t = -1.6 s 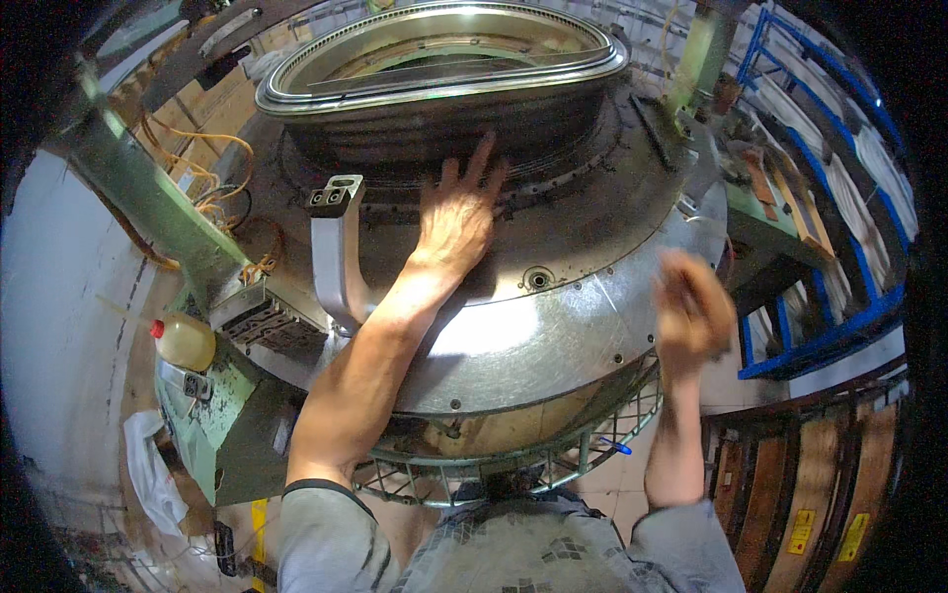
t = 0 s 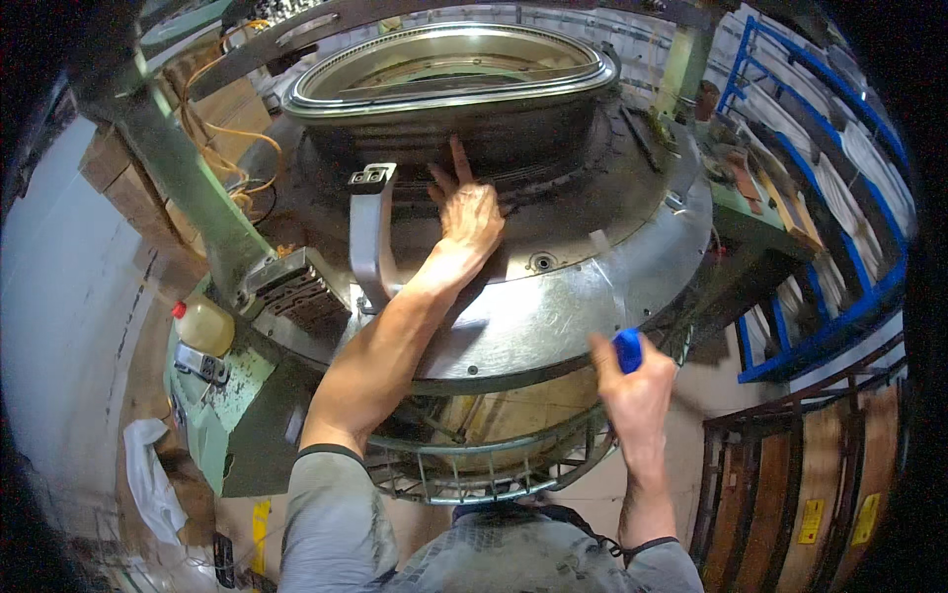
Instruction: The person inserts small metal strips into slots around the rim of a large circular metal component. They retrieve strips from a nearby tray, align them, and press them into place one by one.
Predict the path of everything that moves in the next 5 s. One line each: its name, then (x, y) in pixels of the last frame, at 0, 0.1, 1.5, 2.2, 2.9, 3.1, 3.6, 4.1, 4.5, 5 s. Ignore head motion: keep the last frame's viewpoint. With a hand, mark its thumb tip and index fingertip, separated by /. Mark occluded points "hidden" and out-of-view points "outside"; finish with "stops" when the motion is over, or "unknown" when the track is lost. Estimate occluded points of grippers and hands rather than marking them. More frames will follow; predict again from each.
blue air blow gun: (628, 351) (612, 360) (714, 247) (662, 390) (648, 417) stops
wide bunch of thin metal strips: hidden hidden hidden hidden hidden hidden hidden (741, 154) (742, 153) (763, 151)
left hand: (494, 206)/(486, 194) (500, 209)/(490, 197) (501, 197)/(477, 185) (490, 195)/(460, 189) (762, 270)/(759, 246) (784, 254)/(782, 232) (787, 191)/(779, 173) (777, 195)/(772, 183) (779, 181)/(772, 179) (772, 157)/(767, 151)
right hand: (597, 341)/(611, 368) (589, 345)/(607, 370) (691, 238)/(701, 266) (648, 391)/(654, 385) (771, 323)/(768, 316) (815, 268)/(813, 266) (783, 176)/(782, 172) (754, 162)/(755, 159) (753, 162)/(755, 160) (780, 192)/(776, 179)

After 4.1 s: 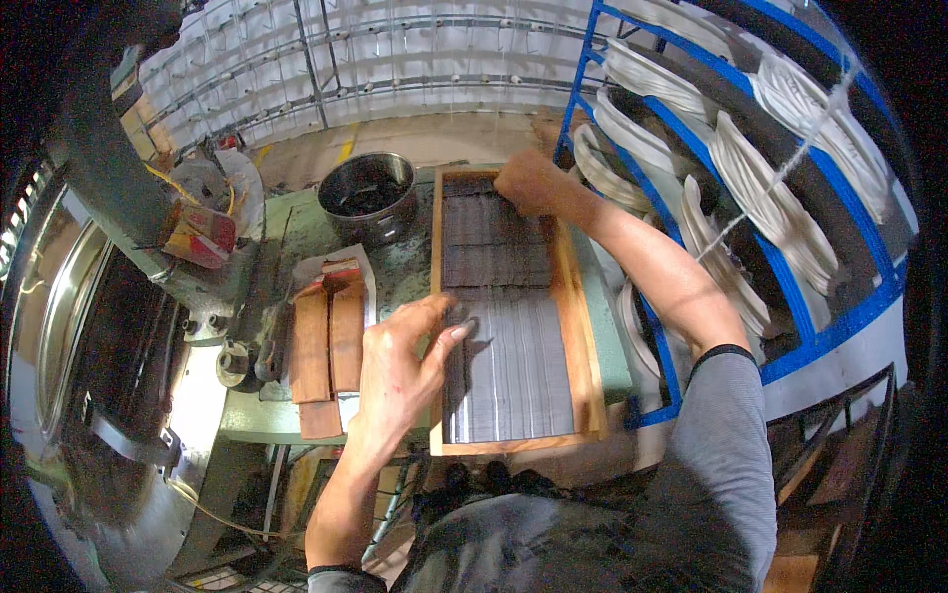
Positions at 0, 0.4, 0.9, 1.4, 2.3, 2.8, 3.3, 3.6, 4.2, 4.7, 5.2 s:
blue air blow gun: (340, 587) (340, 587) (340, 587) (340, 587) (340, 587) (340, 587) (358, 571) outside outside outside hidden
wide bunch of thin metal strips: (481, 190) (481, 187) (468, 197) (466, 294) (259, 584) outside outside outside outside outside outside
left hand: (458, 332)/(445, 301) (487, 276)/(482, 266) (489, 205)/(481, 192) (499, 338)/(477, 302) outside/(260, 579) outside outside outside outside outside outside
right hand: (517, 193)/(519, 187) (513, 196)/(517, 191) (529, 277)/(517, 250) (532, 313)/(523, 234) (235, 576)/(223, 550) (276, 590)/(268, 574) (364, 578)/(362, 569) outside outside outside/(300, 588) outside

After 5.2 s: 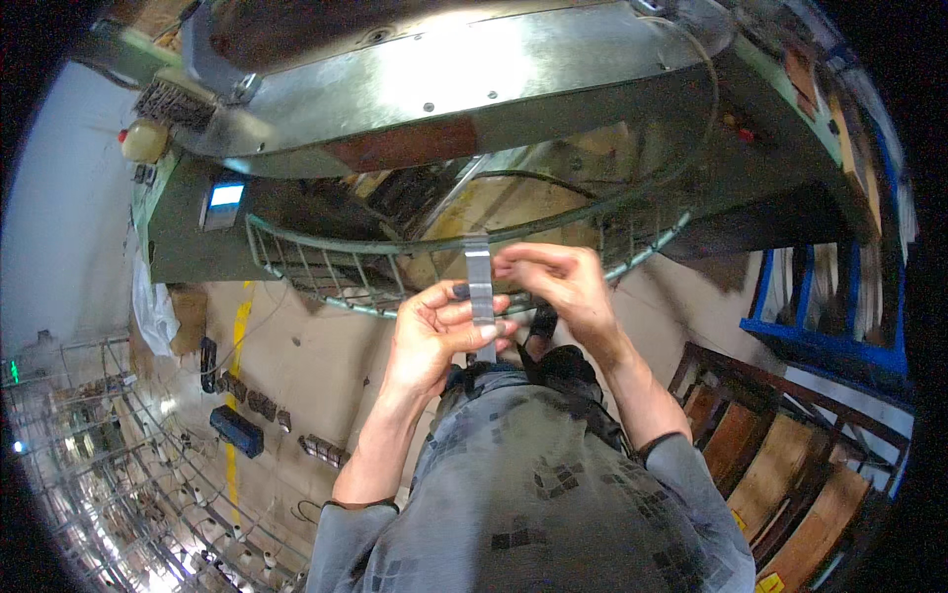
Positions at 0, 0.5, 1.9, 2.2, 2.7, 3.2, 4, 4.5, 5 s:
wide bunch of thin metal strips: (481, 296) (402, 263) (349, 267) (344, 275) (333, 268) (331, 263) (337, 233) (333, 259) (341, 233)
left hand: (491, 327)/(479, 285) (402, 270)/(403, 256) (343, 276)/(364, 258) (339, 282)/(358, 268) (331, 281)/(348, 260) (331, 274)/(341, 257) (340, 258)/(351, 233) (323, 286)/(341, 265) (342, 255)/(353, 239)
right hand: (518, 275)/(511, 260) (385, 233)/(392, 237) (354, 227)/(369, 229) (350, 226)/(367, 240) (342, 230)/(357, 242) (336, 227)/(346, 241) (327, 200)/(334, 195) (324, 211)/(339, 207) (328, 214)/(339, 199)

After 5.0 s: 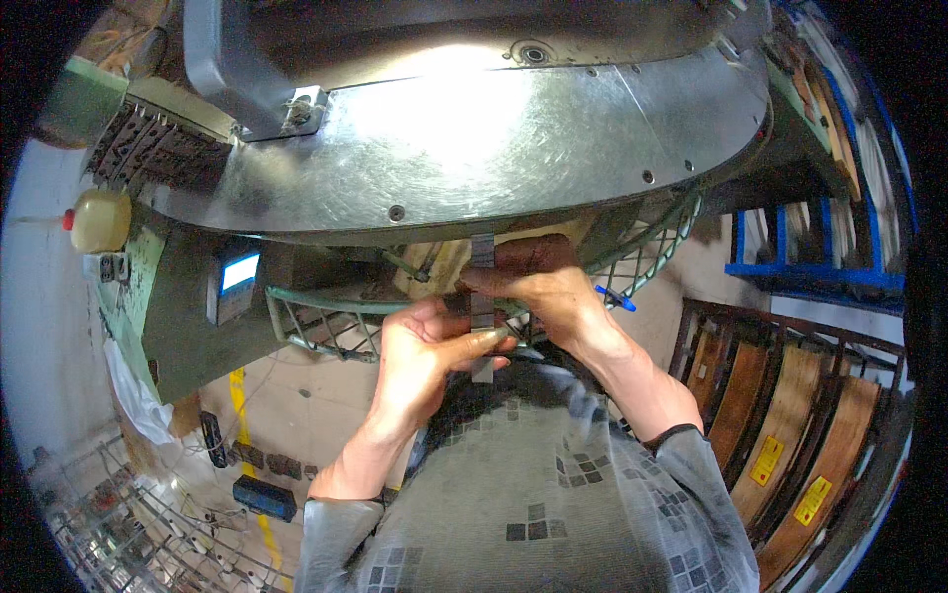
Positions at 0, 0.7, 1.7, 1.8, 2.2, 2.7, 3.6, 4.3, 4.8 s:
wide bunch of thin metal strips: (483, 307) (556, 351) (639, 394) (640, 390) (644, 392) (577, 295) (589, 156) stops
narrow bunch of thin metal strips: hidden hidden hidden hidden hidden hidden (654, 137) outside outside
left hand: (492, 334)/(488, 309) (559, 385)/(556, 353) (639, 421)/(634, 389) (638, 418)/(635, 383) (628, 408)/(627, 392) (608, 329)/(584, 293) (591, 194)/(589, 151) outside outside
right hand: (470, 289)/(463, 264) (563, 307)/(553, 299) (653, 366)/(641, 350) (665, 363)/(643, 353) (734, 349)/(655, 361) (617, 368)/(637, 347) (670, 170)/(661, 134) outside/(519, 1) outside

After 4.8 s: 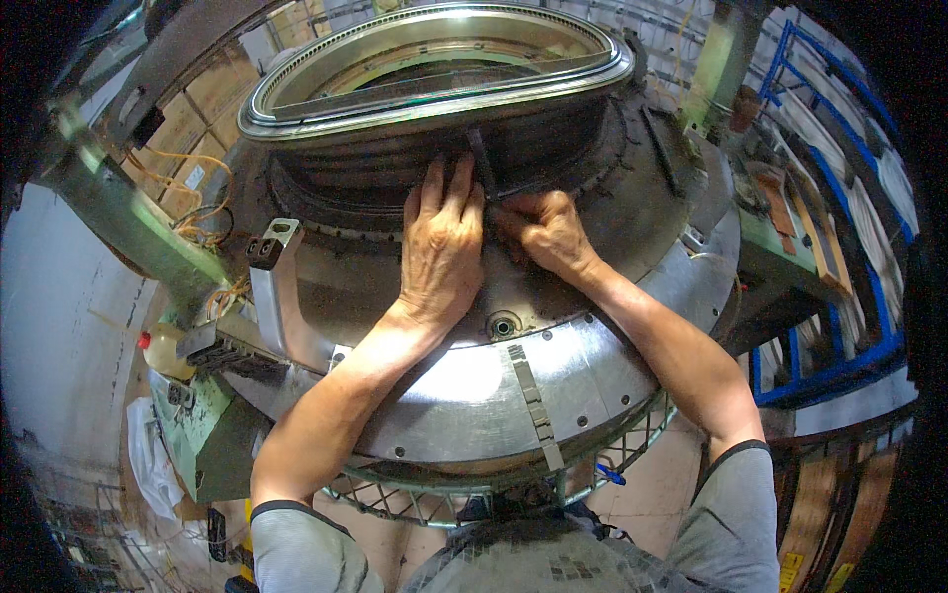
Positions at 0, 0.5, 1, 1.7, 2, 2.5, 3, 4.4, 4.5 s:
left hand: (464, 231)/(472, 184) (464, 235)/(470, 189) (461, 238)/(471, 190) (464, 235)/(467, 198) (463, 236)/(468, 197) (465, 236)/(468, 198) (466, 237)/(469, 197) (474, 236)/(478, 204) (474, 236)/(478, 205)

